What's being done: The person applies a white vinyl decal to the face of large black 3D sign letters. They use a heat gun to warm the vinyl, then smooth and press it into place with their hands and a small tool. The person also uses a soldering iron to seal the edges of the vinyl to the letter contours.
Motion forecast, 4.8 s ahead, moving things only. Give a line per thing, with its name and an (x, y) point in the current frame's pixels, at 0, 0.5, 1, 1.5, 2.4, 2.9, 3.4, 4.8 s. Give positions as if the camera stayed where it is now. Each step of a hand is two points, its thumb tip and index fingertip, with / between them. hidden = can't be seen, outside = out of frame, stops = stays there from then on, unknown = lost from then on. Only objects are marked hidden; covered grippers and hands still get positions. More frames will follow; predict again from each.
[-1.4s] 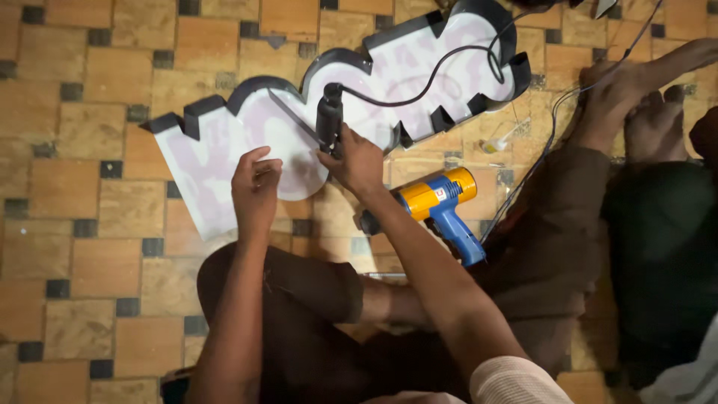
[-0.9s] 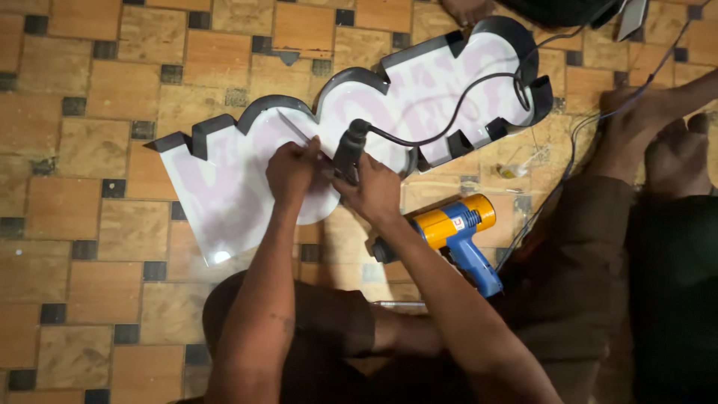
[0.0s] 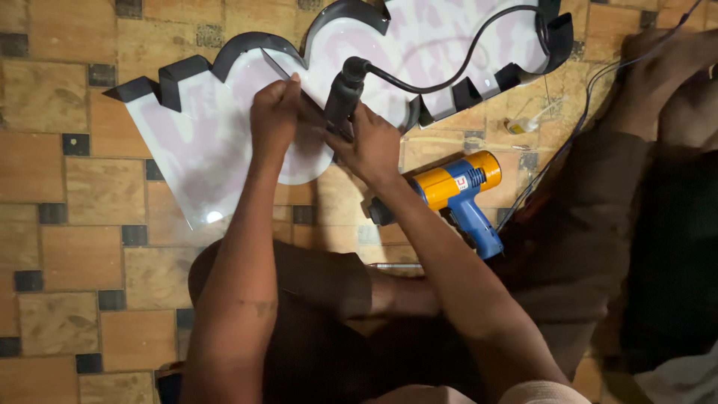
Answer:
left hand: (299, 77)/(297, 108) (277, 77)/(273, 84) (269, 71)/(266, 75) (278, 75)/(278, 81) (278, 78)/(278, 79) (279, 79)/(279, 81) (281, 75)/(281, 81) (345, 121)/(342, 73)

